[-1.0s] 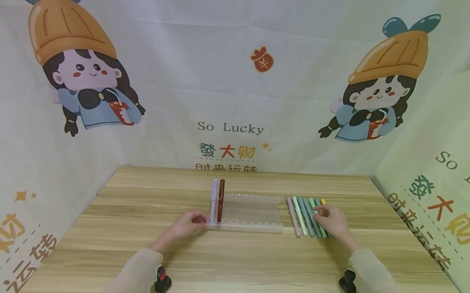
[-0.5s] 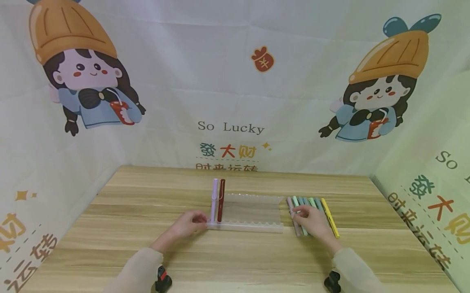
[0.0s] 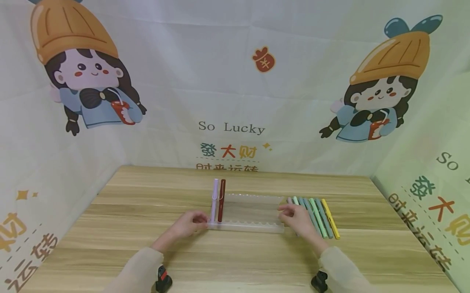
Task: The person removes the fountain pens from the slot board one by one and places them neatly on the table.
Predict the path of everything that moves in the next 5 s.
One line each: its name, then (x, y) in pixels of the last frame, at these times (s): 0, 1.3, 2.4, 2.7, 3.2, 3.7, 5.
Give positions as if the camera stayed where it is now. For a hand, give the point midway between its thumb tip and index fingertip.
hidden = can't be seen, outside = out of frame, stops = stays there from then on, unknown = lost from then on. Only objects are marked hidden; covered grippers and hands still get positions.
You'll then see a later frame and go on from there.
dark red fountain pen: (222, 200) (222, 200) (222, 200) (222, 200) (222, 200) (223, 197) (249, 197)
right hand: (270, 207) (231, 202) (218, 200) (218, 201) (218, 200) (219, 195) (244, 194)

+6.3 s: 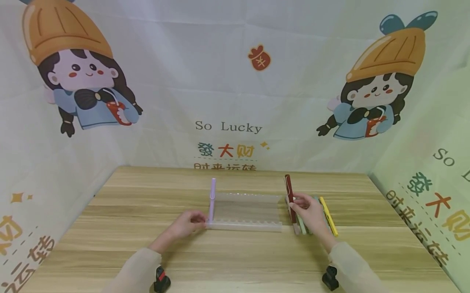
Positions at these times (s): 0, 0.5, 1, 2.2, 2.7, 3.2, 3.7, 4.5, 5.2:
dark red fountain pen: (291, 199) (311, 200) (328, 201) (337, 214) stops
right hand: (282, 196) (300, 196) (316, 196) (325, 207) (324, 209) (323, 209) (323, 207) (294, 206) (266, 207)

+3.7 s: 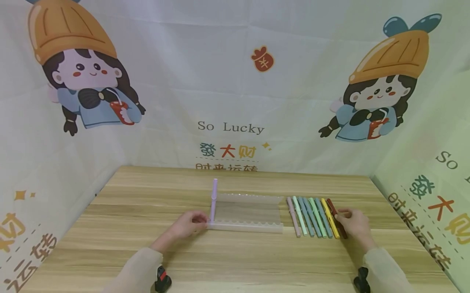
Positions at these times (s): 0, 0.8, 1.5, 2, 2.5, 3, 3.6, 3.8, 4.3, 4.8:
right hand: (324, 209) (296, 207) (268, 208) (251, 204) (236, 202) (225, 201) (214, 198) (213, 197) stops

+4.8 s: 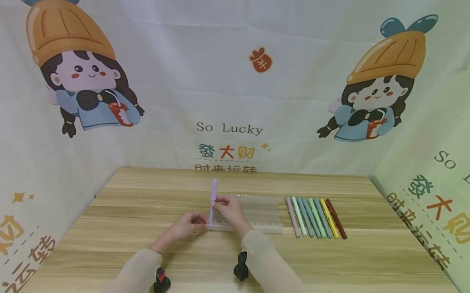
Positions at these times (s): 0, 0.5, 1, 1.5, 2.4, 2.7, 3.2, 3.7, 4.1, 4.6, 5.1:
lilac fountain pen: (213, 202) (212, 202) (213, 202) (216, 200) (240, 198) (254, 201) (280, 203) (300, 204) (312, 208) (325, 209) (342, 210)
right hand: (209, 198) (210, 198) (209, 198) (212, 195) (235, 193) (248, 196) (272, 197) (290, 197) (301, 199) (313, 198) (329, 200)

